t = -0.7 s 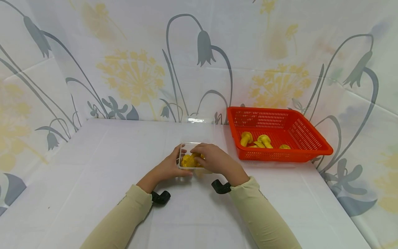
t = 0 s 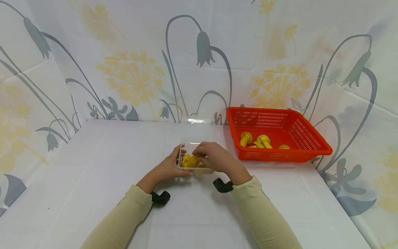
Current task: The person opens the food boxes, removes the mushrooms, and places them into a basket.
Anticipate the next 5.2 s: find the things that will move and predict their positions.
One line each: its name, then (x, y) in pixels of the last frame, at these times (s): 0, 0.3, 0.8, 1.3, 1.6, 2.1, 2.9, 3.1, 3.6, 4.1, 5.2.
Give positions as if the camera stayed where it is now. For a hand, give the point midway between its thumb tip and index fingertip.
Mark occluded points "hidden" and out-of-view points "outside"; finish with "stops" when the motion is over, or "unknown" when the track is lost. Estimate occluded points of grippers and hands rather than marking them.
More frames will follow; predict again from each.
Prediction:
yellow mushroom: (193, 160) (194, 159) (195, 156) (198, 151) (202, 147) (210, 141) (231, 129) (234, 129) (245, 126) (252, 127) (256, 133)
right hand: (196, 158) (197, 157) (200, 152) (206, 147) (211, 143) (221, 137) (242, 128) (246, 127) (256, 124) (263, 125) (265, 132)

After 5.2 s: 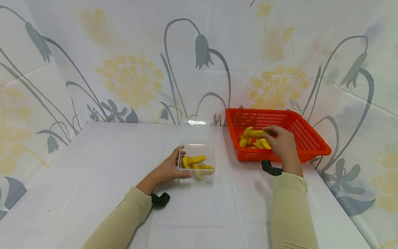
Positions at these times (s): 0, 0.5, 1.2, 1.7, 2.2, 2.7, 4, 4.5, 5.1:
yellow mushroom: (254, 133) (254, 137) (243, 138) stops
right hand: (264, 132) (263, 135) (263, 134) (256, 133) (247, 134) (237, 136) (210, 149) (202, 156) (198, 161)

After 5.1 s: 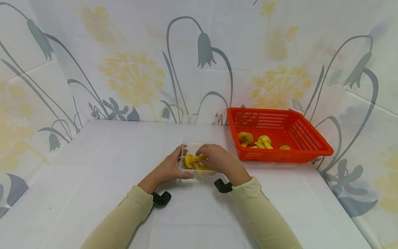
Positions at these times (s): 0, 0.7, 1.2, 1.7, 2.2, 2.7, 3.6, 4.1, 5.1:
yellow mushroom: (194, 160) (194, 159) (195, 158) (197, 161) (197, 163) (200, 160) (202, 151) (218, 136) (246, 127)
right hand: (200, 160) (199, 161) (200, 159) (200, 160) (196, 163) (199, 159) (205, 142) (225, 128) (257, 118)

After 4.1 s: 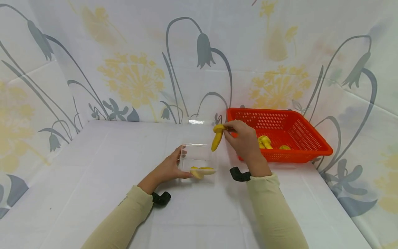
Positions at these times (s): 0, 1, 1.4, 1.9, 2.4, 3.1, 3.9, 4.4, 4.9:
yellow mushroom: (218, 136) (245, 127) (251, 127) (253, 132) (252, 136) (249, 144) stops
right hand: (225, 128) (256, 119) (261, 120) (263, 124) (262, 130) (260, 132) (251, 130) (240, 132) (229, 135)

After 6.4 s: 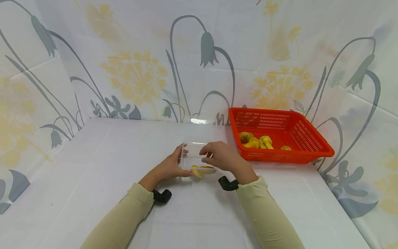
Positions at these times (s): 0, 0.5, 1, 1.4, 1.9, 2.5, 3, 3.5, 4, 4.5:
yellow mushroom: (203, 170) (203, 170) (202, 171) (201, 168) (199, 159) (205, 147) (215, 137) (228, 129) (242, 124) (252, 124)
right hand: (203, 158) (202, 164) (204, 169) (203, 170) (202, 161) (209, 149) (220, 140) (232, 132) (247, 126) (258, 125)

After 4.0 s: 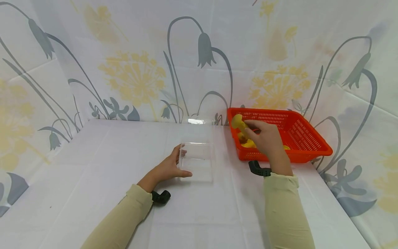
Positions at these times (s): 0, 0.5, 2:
yellow mushroom: (240, 124) (250, 124) (266, 136)
right hand: (245, 126) (256, 124) (270, 136)

